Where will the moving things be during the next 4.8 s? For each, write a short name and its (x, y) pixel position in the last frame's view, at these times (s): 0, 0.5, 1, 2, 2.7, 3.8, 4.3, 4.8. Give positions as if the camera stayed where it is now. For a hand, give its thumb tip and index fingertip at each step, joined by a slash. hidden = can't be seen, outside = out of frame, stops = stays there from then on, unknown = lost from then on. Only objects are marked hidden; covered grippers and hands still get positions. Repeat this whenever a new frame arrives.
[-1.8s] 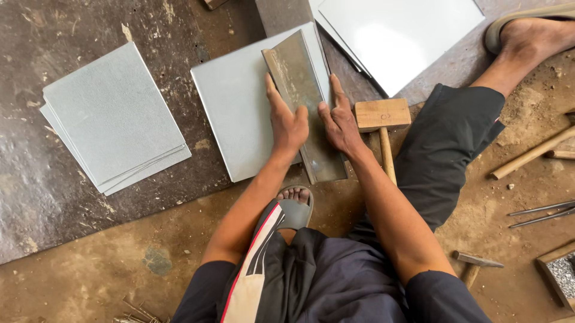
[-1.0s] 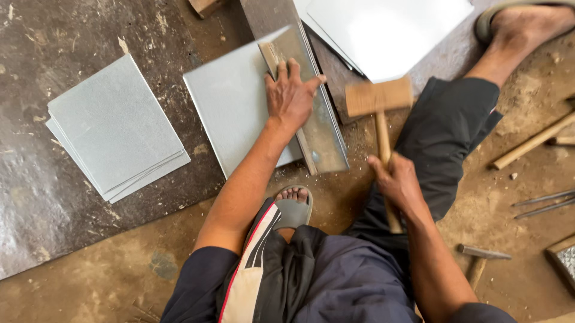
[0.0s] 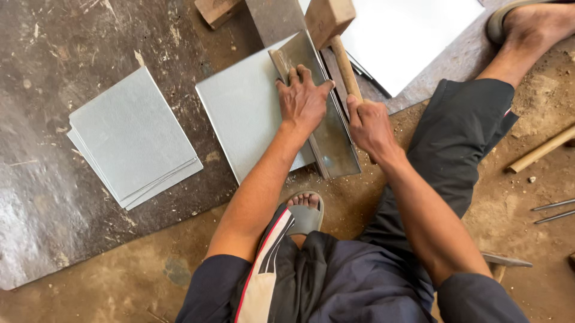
wooden mallet: (334, 38) (341, 53) (378, 107) (387, 148) (363, 72) (374, 136) (395, 136) (395, 136)
steel angle bar: (318, 111) (312, 107) (316, 116) (320, 118) (318, 107) (323, 108) (318, 129) (298, 132)
square metal sheet: (264, 109) (257, 110) (257, 112) (260, 117) (263, 107) (279, 103) stops
left hand: (318, 92)/(330, 81) (294, 93)/(266, 69) (294, 91)/(268, 70) (297, 95)/(273, 73) (299, 94)/(272, 70) (313, 98)/(291, 72) (297, 127)/(302, 88) (271, 138)/(281, 100)
right hand: (348, 97)/(355, 119) (357, 109)/(356, 135) (383, 168)/(380, 192) (384, 199)/(382, 208) (371, 136)/(375, 156) (399, 190)/(396, 219) (363, 65)/(375, 79) (360, 64)/(358, 63)

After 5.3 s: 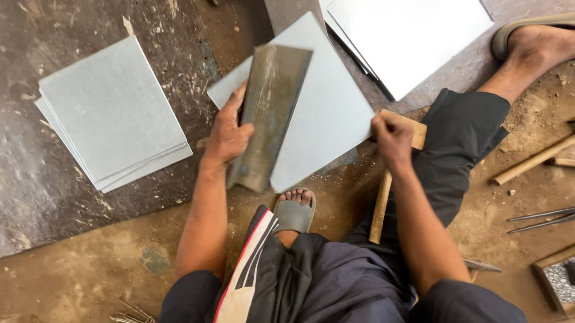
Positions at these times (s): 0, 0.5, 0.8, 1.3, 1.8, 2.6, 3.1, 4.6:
wooden mallet: (409, 142) (409, 142) (409, 142) (399, 143) (391, 60) (352, 31) (349, 35) (391, 148)
steel angle bar: (268, 117) (310, 115) (320, 110) (322, 106) (322, 103) (322, 103) (319, 102) (321, 116)
square metal sheet: (301, 106) (264, 108) (265, 105) (266, 102) (264, 97) (264, 96) (262, 100) (256, 103)
left hand: (247, 124)/(250, 76) (292, 95)/(265, 55) (300, 89)/(272, 46) (312, 77)/(334, 51) (324, 75)/(337, 69) (323, 77)/(333, 70) (299, 76)/(269, 43) (297, 78)/(282, 59)
right hand: (374, 115)/(370, 122) (354, 134)/(349, 126) (346, 141)/(355, 153) (375, 163)/(387, 170) (387, 125)/(379, 149) (357, 93)/(360, 122) (356, 89)/(357, 117) (385, 205)/(377, 223)

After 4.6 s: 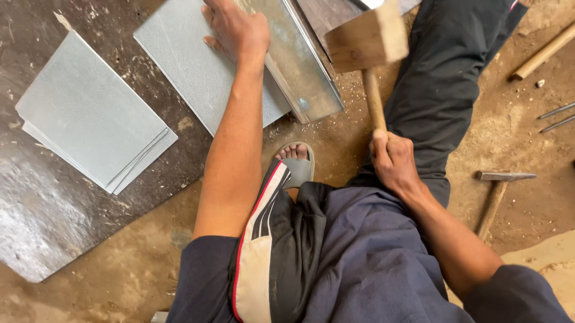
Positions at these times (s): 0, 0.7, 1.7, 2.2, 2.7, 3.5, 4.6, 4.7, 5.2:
wooden mallet: (367, 61) (330, 37) outside outside (368, 43) (378, 51) stops
steel angle bar: (292, 52) (285, 44) (281, 35) (267, 43) (258, 56) (160, 85) (281, 37) (281, 37) (288, 43)
square metal sheet: (216, 58) (214, 53) (218, 53) (211, 51) (223, 43) (261, 24) (226, 61) (223, 60) (222, 57)
left hand: (250, 14)/outside (252, 11)/outside (253, 15)/outside (215, 53)/(210, 28) (244, 59)/(209, 26) (166, 107)/(107, 80) (256, 24)/outside (249, 18)/outside (301, 47)/outside
right hand: (379, 130)/(375, 152) (359, 103)/(364, 120) (325, 13)/(337, 45) (365, 89)/(353, 125) (385, 102)/(384, 130) (311, 99)/(319, 115) (295, 48)/(300, 14) (293, 49)/(299, 12) (297, 51)/(298, 20)

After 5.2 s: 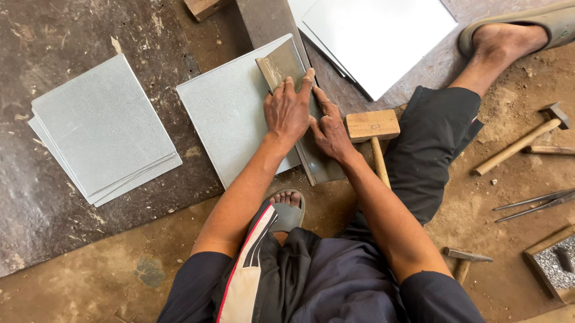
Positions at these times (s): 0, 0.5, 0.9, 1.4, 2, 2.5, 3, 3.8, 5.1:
wooden mallet: (374, 135) (374, 135) (373, 141) (346, 39) (331, 39) (327, 42) (339, 62) (328, 64) (346, 95)
steel angle bar: (303, 112) (304, 111) (307, 110) (304, 111) (305, 111) (304, 111) (303, 109) (303, 111) (294, 97)
square metal sheet: (247, 109) (247, 109) (249, 108) (247, 108) (248, 105) (247, 103) (248, 102) (245, 108) (228, 91)
left hand: (313, 118)/(309, 73) (306, 95)/(321, 75) (303, 96)/(320, 89) (305, 99)/(316, 90) (304, 98)/(313, 91) (303, 98)/(316, 88) (307, 97)/(316, 94) (285, 99)/(251, 71) (273, 77)/(250, 51)
right hand: (309, 120)/(314, 98) (326, 122)/(339, 94) (368, 169)/(373, 179) (349, 101)/(345, 127) (344, 99)/(342, 124) (345, 99)/(344, 125) (347, 122)/(349, 143) (341, 120)/(348, 138) (362, 149)/(357, 174)

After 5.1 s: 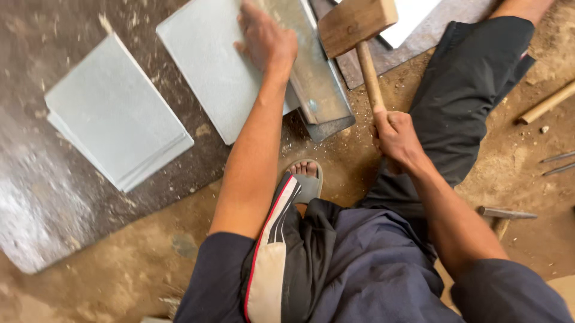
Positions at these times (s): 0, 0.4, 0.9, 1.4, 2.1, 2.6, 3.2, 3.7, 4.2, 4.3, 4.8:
wooden mallet: (360, 41) (376, 63) (381, 74) (378, 21) outside (369, 85) (400, 76) stops
steel angle bar: (301, 52) (307, 60) (306, 60) (300, 47) (310, 46) (314, 66) (196, 145) (230, 186) stops
square metal sheet: (229, 56) (227, 61) (229, 61) (231, 51) (248, 54) (262, 67) (280, 66) (253, 59) (145, 117) (113, 116) (120, 105)
left hand: (276, 32)/(245, 4) (274, 39)/(243, 17) (273, 35)/(253, 11) (275, 28)/(247, 4) (288, 38)/(255, 8) (293, 52)/(276, 22) (190, 161)/(152, 128) (273, 160)/(241, 136) (163, 144)/(165, 142) (151, 143)/(150, 148) (142, 168)/(143, 174)
right hand: (383, 105)/(378, 133) (380, 132)/(380, 156) (379, 139)/(380, 153) (372, 94)/(374, 113) (392, 89)/(377, 120) (395, 147)/(387, 172) (352, 101)/(361, 100) (316, 101)/(313, 86) (337, 134)/(332, 132) (348, 129)/(345, 128) (433, 19)/(433, 24)

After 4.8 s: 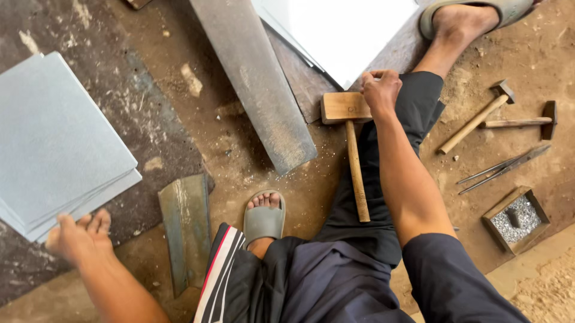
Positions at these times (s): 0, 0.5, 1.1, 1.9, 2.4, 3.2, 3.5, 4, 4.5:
steel angle bar: (187, 231) (187, 231) (187, 231) (187, 231) (187, 231) (134, 239) (221, 131) (260, 99) (263, 103)
square metal sheet: (346, 22) (346, 22) outside (228, 107) (216, 100) (214, 98) (227, 91) (206, 98) (206, 96)
left hand: (62, 214)/(62, 220) (94, 189)/(78, 183) (118, 182)/(108, 174) (186, 147)/(173, 132) (175, 212)/(161, 199) (120, 250)/(106, 245) (204, 128)/(188, 110) (246, 94)/(207, 58) (271, 92)/(275, 71)
right hand: (365, 73)/(366, 76) (352, 62)/(363, 63) outside (308, 120)/(319, 100) (291, 106)/(286, 85) (285, 104)/(280, 85) (287, 103)/(280, 89) (286, 105)/(282, 109) (313, 124)/(323, 112)

